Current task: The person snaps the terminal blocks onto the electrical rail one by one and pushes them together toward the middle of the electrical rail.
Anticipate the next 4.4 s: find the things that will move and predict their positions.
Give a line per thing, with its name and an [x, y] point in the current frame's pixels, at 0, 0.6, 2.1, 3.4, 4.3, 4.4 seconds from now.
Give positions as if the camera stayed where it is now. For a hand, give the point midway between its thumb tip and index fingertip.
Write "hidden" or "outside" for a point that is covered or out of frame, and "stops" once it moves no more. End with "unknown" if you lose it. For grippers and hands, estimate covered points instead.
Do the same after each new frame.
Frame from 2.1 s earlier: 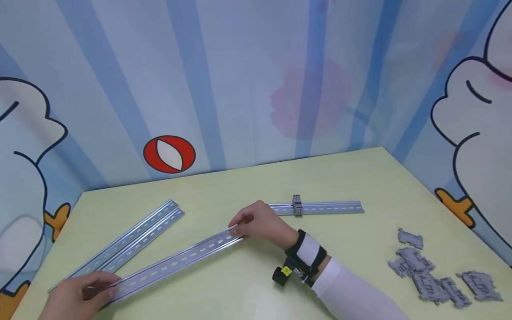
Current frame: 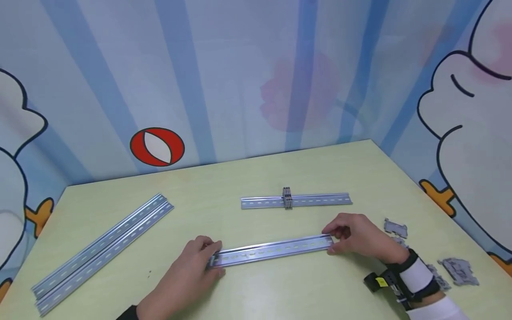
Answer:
gray terminal block: [395, 228] [395, 228] [392, 225] [401, 216] [395, 219] [393, 217]
left hand: [226, 249] [233, 274] stops
right hand: [319, 236] [325, 232] [381, 224] [394, 215] [385, 218] [383, 216]

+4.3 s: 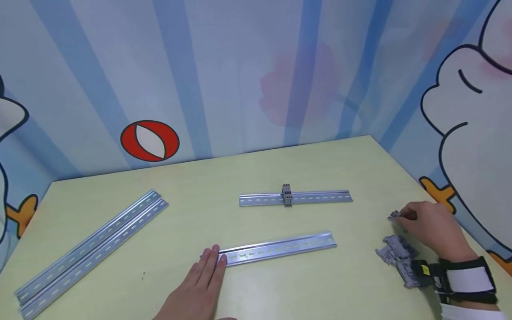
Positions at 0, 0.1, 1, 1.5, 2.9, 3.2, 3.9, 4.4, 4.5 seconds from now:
gray terminal block: [396, 218] [394, 216] [347, 229] [333, 237] [330, 236] [329, 237] [308, 239] [288, 244] [285, 244]
right hand: [386, 216] [384, 214] [340, 223] [328, 231] [322, 223] [320, 223] [302, 227] [283, 231] [280, 232]

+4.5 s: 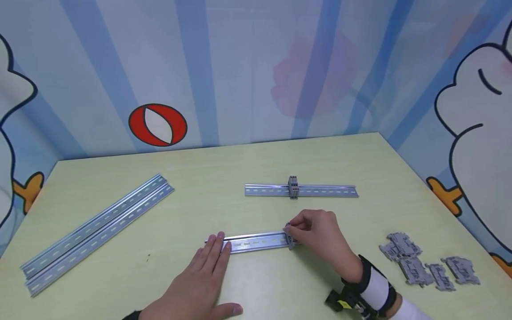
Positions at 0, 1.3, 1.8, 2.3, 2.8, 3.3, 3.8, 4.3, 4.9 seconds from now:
gray terminal block: [289, 236] [264, 239] stops
gray terminal block: [403, 244] [403, 244] [403, 244] [403, 244] [403, 244] [400, 241] [394, 236] [386, 222] [352, 221]
right hand: [285, 224] [259, 227] [271, 218] [318, 205] [379, 223] [388, 236] [383, 231] [374, 218] [344, 214]

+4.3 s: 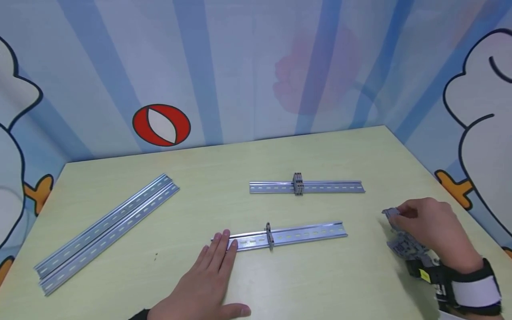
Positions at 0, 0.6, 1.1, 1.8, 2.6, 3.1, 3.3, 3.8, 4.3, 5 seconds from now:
gray terminal block: [394, 218] [358, 217] [345, 229] [340, 227] [339, 227] [339, 227] [339, 227] [327, 228] [315, 231] [291, 234]
right hand: [381, 214] [350, 211] [337, 221] [335, 218] [333, 216] [328, 215] [328, 215] [320, 216] [309, 219] [287, 224]

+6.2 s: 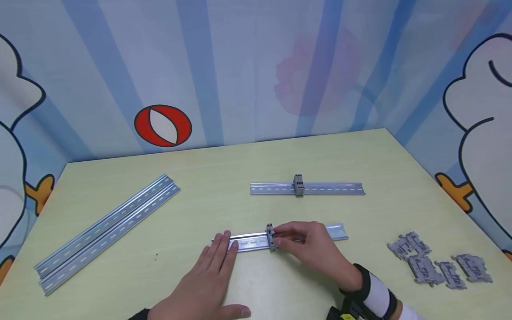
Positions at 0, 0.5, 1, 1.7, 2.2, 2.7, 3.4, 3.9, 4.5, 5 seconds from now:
gray terminal block: [400, 247] [400, 247] [400, 247] [392, 245] [385, 236] [375, 227] [368, 223] [367, 225] [365, 227] [348, 231]
right hand: [271, 232] [303, 215] [361, 217] [378, 230] [377, 228] [367, 224] [362, 222] [358, 220] [354, 220] [339, 223]

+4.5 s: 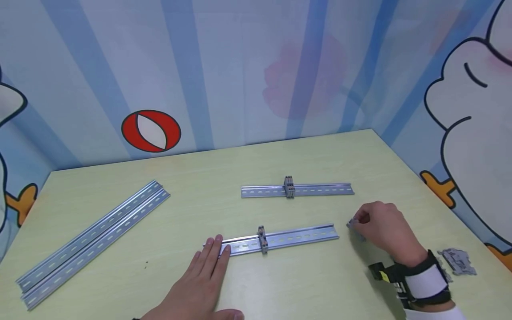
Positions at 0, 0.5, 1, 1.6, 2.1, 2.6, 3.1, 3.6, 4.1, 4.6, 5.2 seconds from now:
gray terminal block: [354, 226] [337, 230] [332, 228] [333, 228] [334, 230] [333, 227] [315, 231] [300, 234] [285, 237] [268, 239] [266, 239]
right hand: [344, 219] [329, 223] [327, 219] [327, 220] [325, 218] [324, 217] [307, 221] [293, 223] [280, 225] [268, 228] [271, 228]

